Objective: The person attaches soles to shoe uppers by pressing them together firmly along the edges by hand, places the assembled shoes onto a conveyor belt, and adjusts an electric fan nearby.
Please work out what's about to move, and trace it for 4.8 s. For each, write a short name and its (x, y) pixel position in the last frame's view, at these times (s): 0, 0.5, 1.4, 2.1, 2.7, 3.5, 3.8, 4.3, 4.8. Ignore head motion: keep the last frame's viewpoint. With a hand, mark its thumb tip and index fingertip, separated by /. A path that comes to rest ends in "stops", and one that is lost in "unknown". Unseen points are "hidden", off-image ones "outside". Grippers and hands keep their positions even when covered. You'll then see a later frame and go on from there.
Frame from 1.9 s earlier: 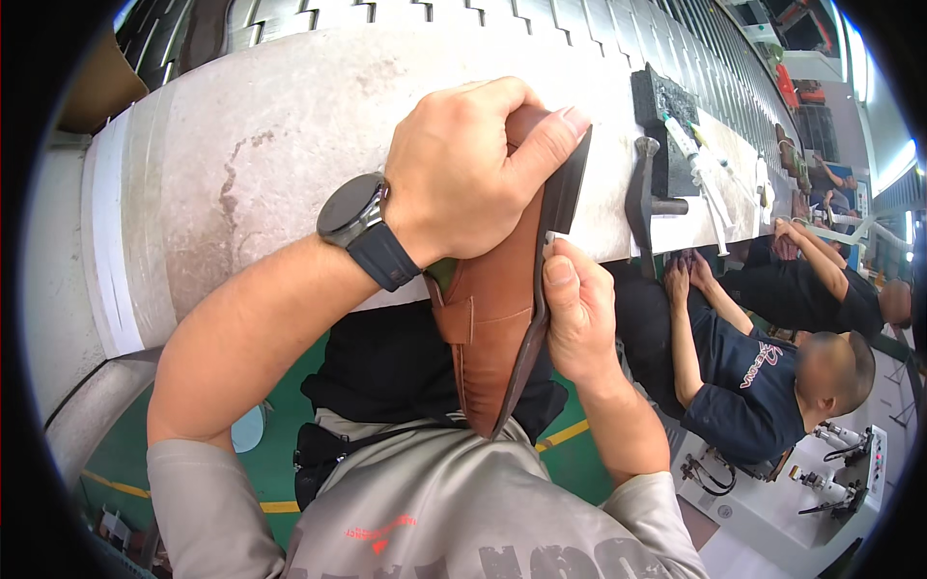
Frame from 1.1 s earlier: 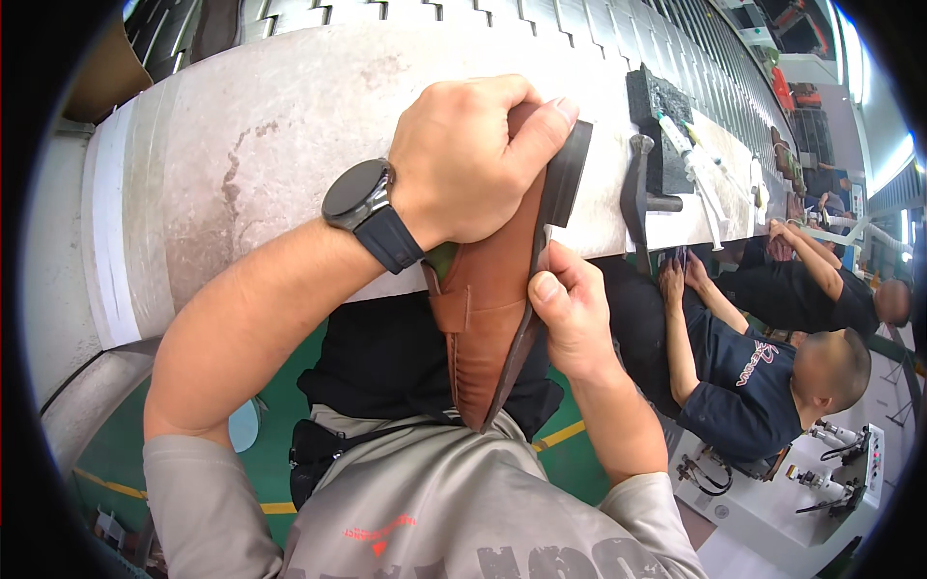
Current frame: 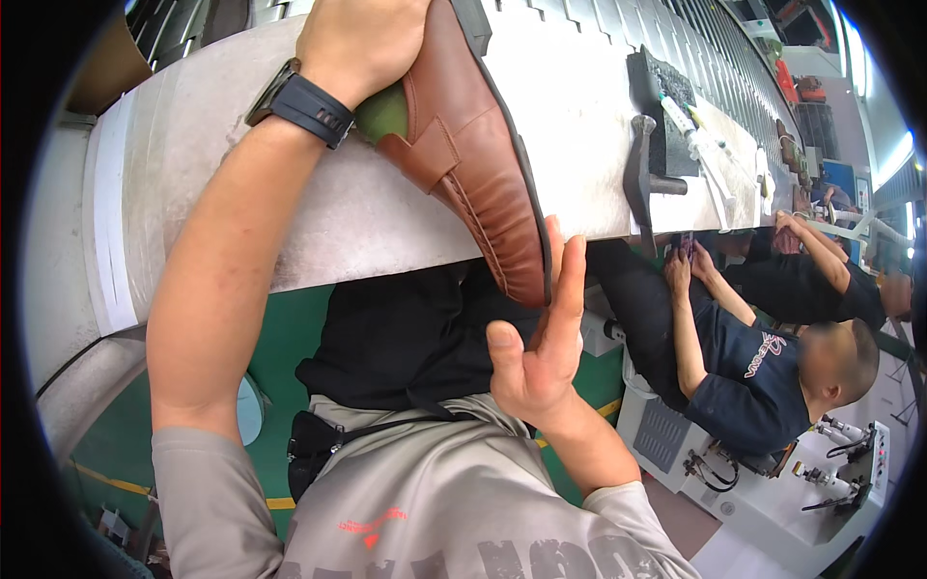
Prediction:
brown loafer with attached sole: (466, 145) (460, 135) (456, 146) (667, 42) (811, 444) (651, 410) (649, 345) (495, 157) (480, 151)
left hand: outside outside outside/(437, 16) unknown
right hand: (495, 317)/(573, 231) (494, 291)/(553, 225) (514, 47)/(523, 36) unknown

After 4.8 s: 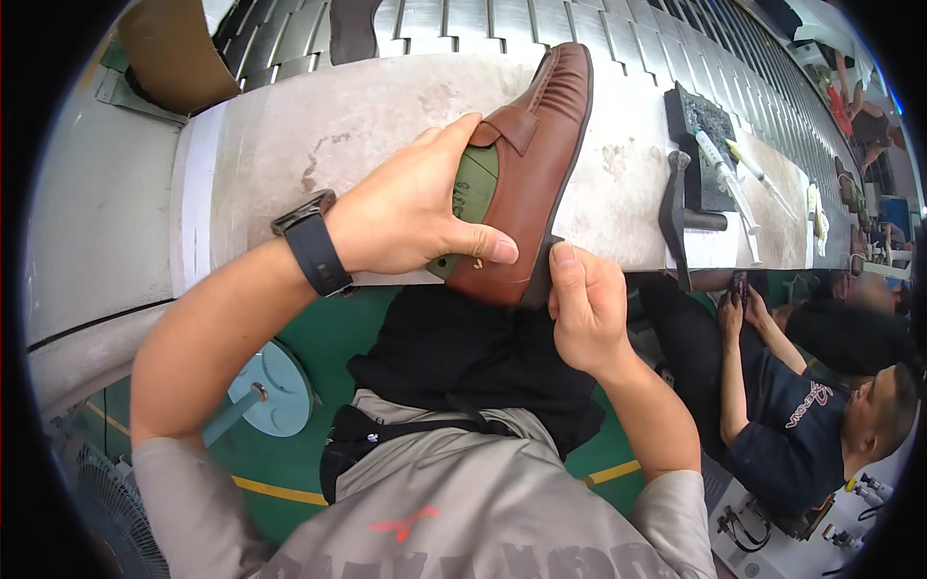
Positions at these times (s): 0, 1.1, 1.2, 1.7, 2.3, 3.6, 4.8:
brown loafer with attached sole: (524, 181) (525, 186) (508, 188) (526, 180) (522, 178) (496, 298) (514, 393)
left hand: (508, 254)/(472, 121) (488, 292)/(492, 137) (480, 299)/(483, 140) (493, 312)/(491, 146) (494, 301)/(494, 144) (512, 159)/(493, 164) (433, 170)/(559, 223)
right hand: (560, 241)/(555, 297) (529, 295)/(564, 310) (517, 311)/(556, 315) (521, 327)/(558, 329) (521, 315)/(559, 313) (488, 409)/(541, 298) (567, 480)/(498, 356)

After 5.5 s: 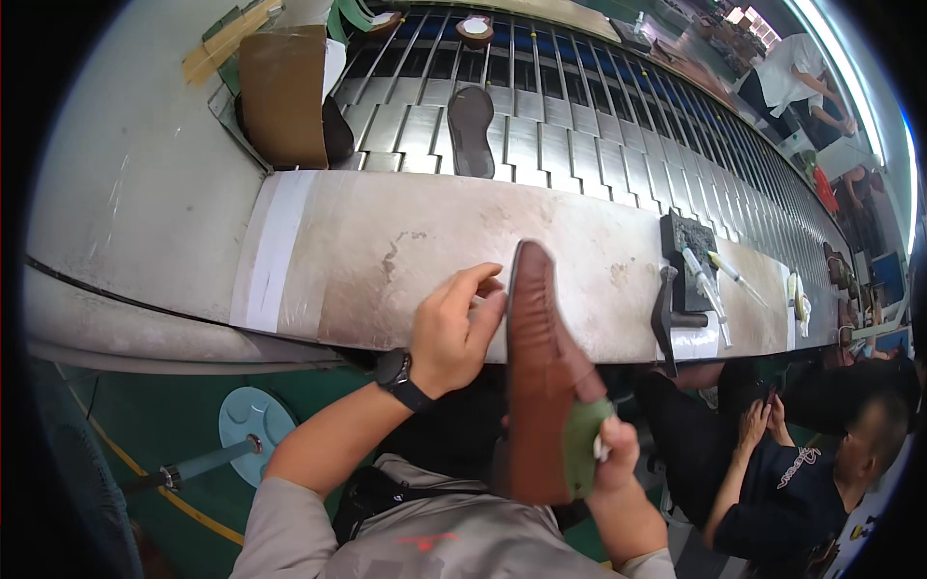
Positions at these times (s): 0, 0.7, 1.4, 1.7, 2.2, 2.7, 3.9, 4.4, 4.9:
brown loafer with attached sole: (543, 384) (629, 152) stops
left hand: (502, 299)/(494, 277) (505, 336)/(501, 309) (510, 344)/(519, 314) (512, 334)/(521, 302) (486, 245)/(474, 229) (491, 213)/(466, 207) (485, 222)/(461, 214) (480, 221)/(455, 212) (476, 221)/(449, 213)
right hand: (607, 416)/(550, 369) (625, 158)/(653, 155) (416, 397)/(403, 320) (423, 379)/(417, 303) (486, 195)/(495, 201) (514, 195)/(539, 213) (500, 198)/(528, 214) (494, 197)/(522, 213) (488, 197)/(516, 213)

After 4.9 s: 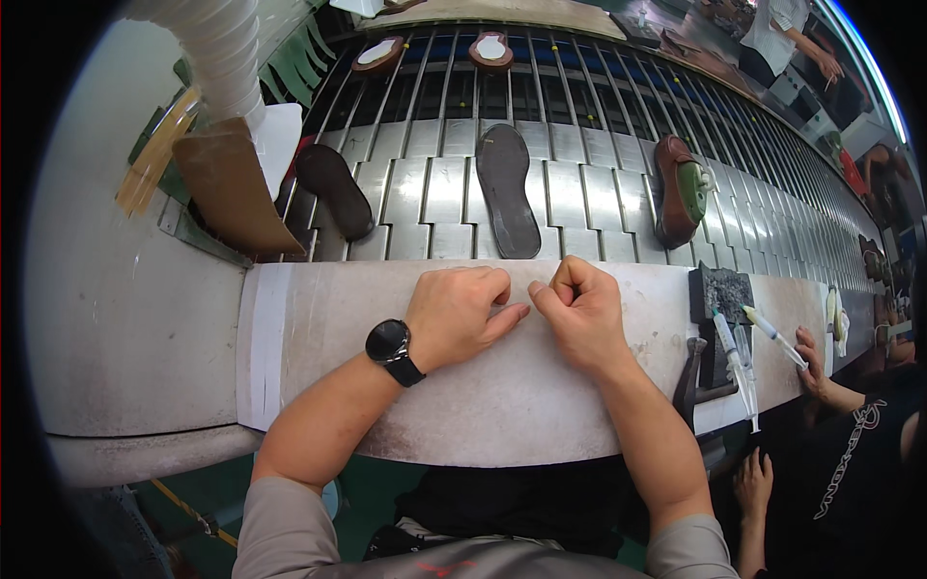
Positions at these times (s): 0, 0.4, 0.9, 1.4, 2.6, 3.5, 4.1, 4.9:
dark rubber sole: (336, 191) (336, 191) (327, 185) (378, 201) (501, 303) (485, 369) (539, 470) (497, 504)
light blue pedestal fan: (130, 533) (130, 533) (130, 533) (130, 533) (130, 533) (130, 533) (130, 552) hidden
left hand: (522, 312)/(492, 305) (513, 307)/(486, 300) (380, 215)/(342, 183) (361, 220)/(370, 193) (383, 397)/(367, 370) unknown
right hand: (535, 286)/(568, 305) (530, 285)/(563, 302) (520, 279)/(555, 298) (503, 275)/(526, 298) (498, 253)/(503, 260) (494, 347)/(511, 303) (570, 451)/(576, 417) (531, 488)/(548, 466)

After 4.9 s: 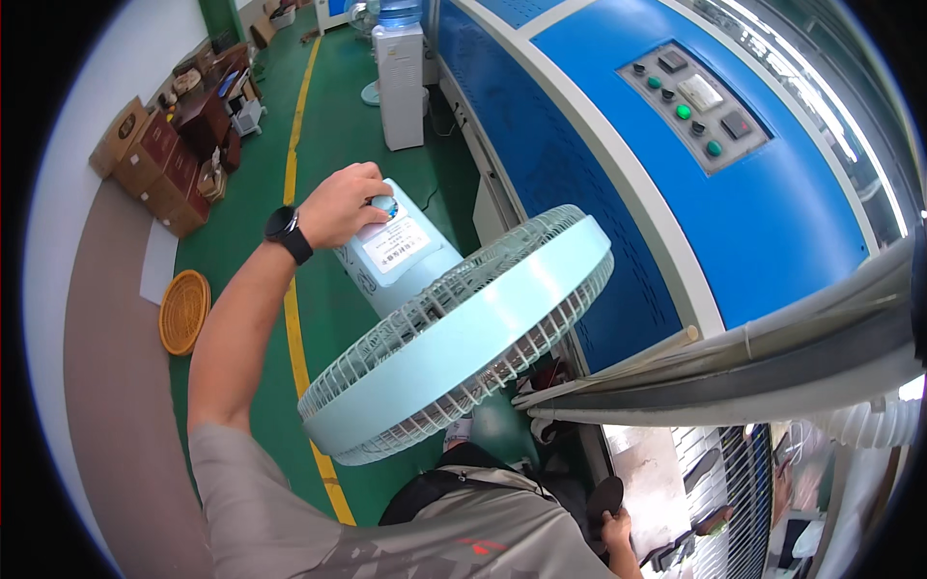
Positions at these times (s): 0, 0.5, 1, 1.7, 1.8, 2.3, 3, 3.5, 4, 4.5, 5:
dark rubber sole: (604, 507) (617, 506) (660, 496) (662, 499) (663, 500) (665, 503) (666, 502) (665, 510) (658, 513) stops
brown loafer upper on green last: (730, 354) (730, 354) (730, 354) (730, 354) (730, 354) (743, 374) (713, 412) (636, 505) (636, 503) (631, 498) (671, 498)
light blue pedestal fan: (452, 321) (428, 345) stops
left hand: (380, 219)/(385, 200) (353, 383)/(354, 289) (598, 480)/(600, 476) (679, 447)/(679, 439) (685, 445)/(685, 436) (746, 382)/(735, 378) (704, 422)/(705, 420) (598, 515)/(619, 522) (600, 509)/(620, 519) (600, 508)/(616, 517) (675, 516)/(691, 504)
right hand: (605, 513)/(614, 513) (618, 510)/(622, 515) (667, 494)/(666, 493) (667, 499)/(668, 499) (667, 500)/(669, 500) (661, 507)/(669, 504) (671, 501)/(671, 498) (669, 511)/(673, 500) (681, 518)/(674, 498) (681, 521)/(675, 500) (675, 521)/(668, 508)

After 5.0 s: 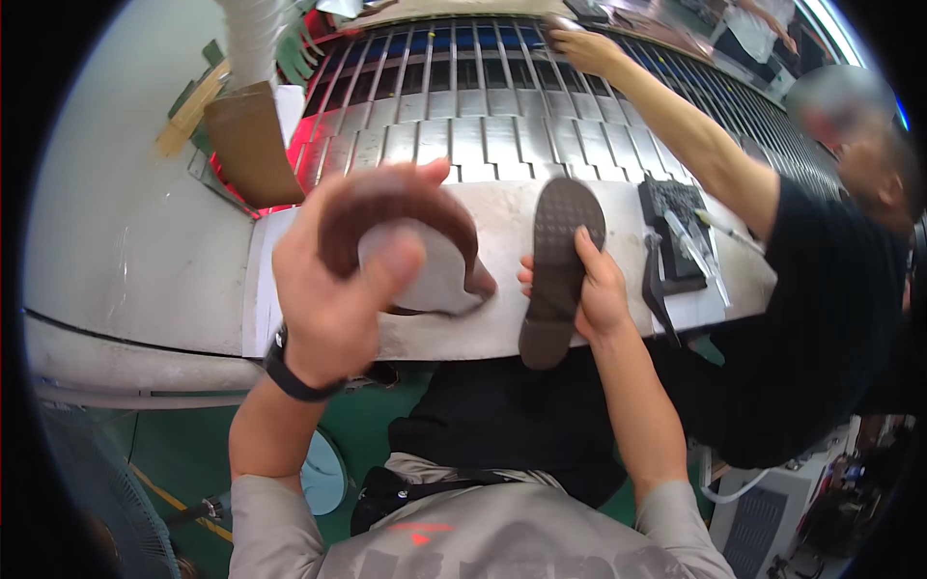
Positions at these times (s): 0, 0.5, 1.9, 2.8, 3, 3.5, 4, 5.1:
dark rubber sole: (559, 272) (466, 295) (432, 322) (525, 226) (528, 232) (528, 233) (534, 259) (331, 359)
brown loafer upper on green last: (406, 246) (414, 222) (436, 262) (485, 223) (492, 229) (498, 218) (505, 237) (348, 320)
left hand: (437, 262)/(428, 179) (377, 163)/(446, 136) (427, 312)/(461, 222) (509, 293)/(493, 155) (517, 291)/(501, 159) (504, 255)/(493, 160) (487, 272)/(493, 200) (185, 348)/(265, 299)
right hand: (584, 227)/(541, 234) (462, 344)/(443, 330) (441, 363)/(423, 359) (520, 286)/(500, 268) (527, 290)/(506, 268) (525, 284)/(506, 268) (511, 335)/(494, 304) (370, 377)/(397, 365)

